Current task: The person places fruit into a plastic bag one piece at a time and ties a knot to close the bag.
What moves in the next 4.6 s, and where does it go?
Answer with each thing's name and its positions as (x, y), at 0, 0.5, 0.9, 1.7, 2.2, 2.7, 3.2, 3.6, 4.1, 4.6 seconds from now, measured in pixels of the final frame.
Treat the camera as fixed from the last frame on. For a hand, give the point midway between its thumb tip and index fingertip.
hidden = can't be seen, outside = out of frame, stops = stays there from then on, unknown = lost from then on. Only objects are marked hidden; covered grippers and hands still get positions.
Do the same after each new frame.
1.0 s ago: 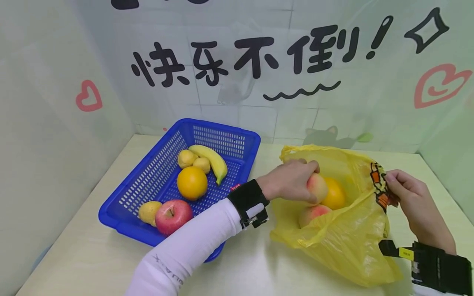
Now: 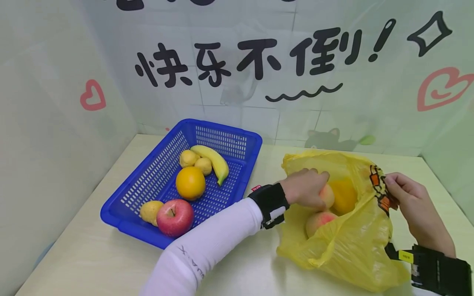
left hand: (317, 193) (317, 194) (318, 194) (319, 193) (316, 201) (299, 186) (218, 148) (207, 151) (204, 165) (201, 170)

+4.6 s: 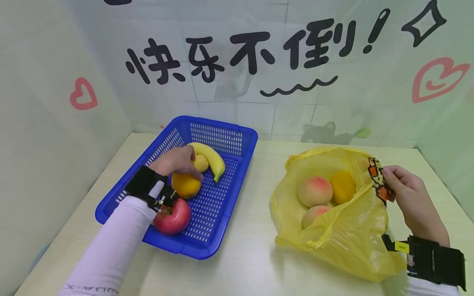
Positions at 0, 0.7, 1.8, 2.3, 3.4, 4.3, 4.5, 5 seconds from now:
large orange: (186, 182) (185, 184) (187, 180) (205, 160) (260, 170) (295, 195) (299, 187) (309, 171)
left hand: (197, 167) (195, 180) (196, 179) (211, 158) (262, 168) (299, 189) (302, 182) (310, 166)

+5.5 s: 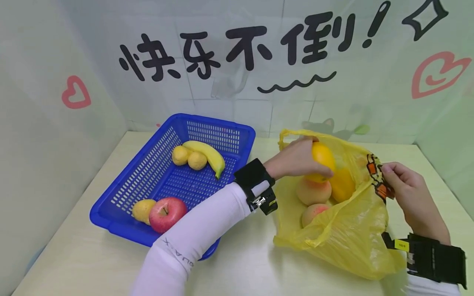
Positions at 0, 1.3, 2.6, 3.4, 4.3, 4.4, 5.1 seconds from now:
large orange: (318, 162) (327, 159) (328, 164) (334, 165) stops
left hand: (320, 163) (323, 155) (319, 163) (317, 174) (220, 151) (213, 153) (188, 200)

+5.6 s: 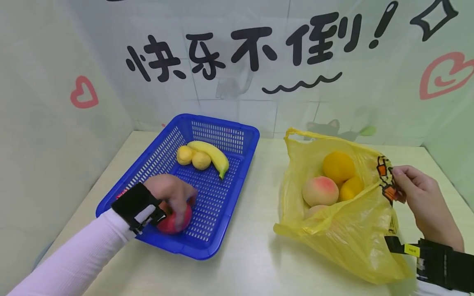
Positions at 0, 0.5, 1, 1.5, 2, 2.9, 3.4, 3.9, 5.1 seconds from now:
red apple: (173, 215) (174, 216) (174, 216) (182, 202) (205, 181) (285, 177) (309, 184) (323, 192) (325, 190)
left hand: (184, 216) (181, 217) (183, 216) (191, 201) (211, 177) (285, 177) (311, 180) (324, 189) (329, 187)

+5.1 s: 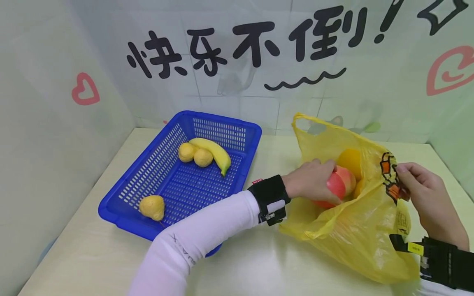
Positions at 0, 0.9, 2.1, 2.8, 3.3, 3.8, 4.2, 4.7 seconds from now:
red apple: (328, 188) (323, 196) (320, 200) stops
left hand: (332, 185) (328, 190) (319, 194) (294, 159) (272, 144) (229, 139) (225, 145) (225, 156)

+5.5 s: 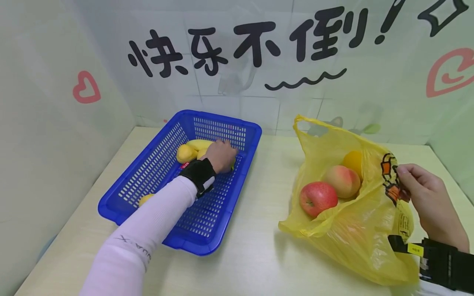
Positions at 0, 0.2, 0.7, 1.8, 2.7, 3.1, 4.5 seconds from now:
yellow banana: (214, 150) (214, 150) (221, 144) (226, 121) (292, 137) (314, 152) (347, 188)
left hand: (229, 157) (229, 157) (226, 149) (208, 112) (260, 125) (287, 138) (334, 187)

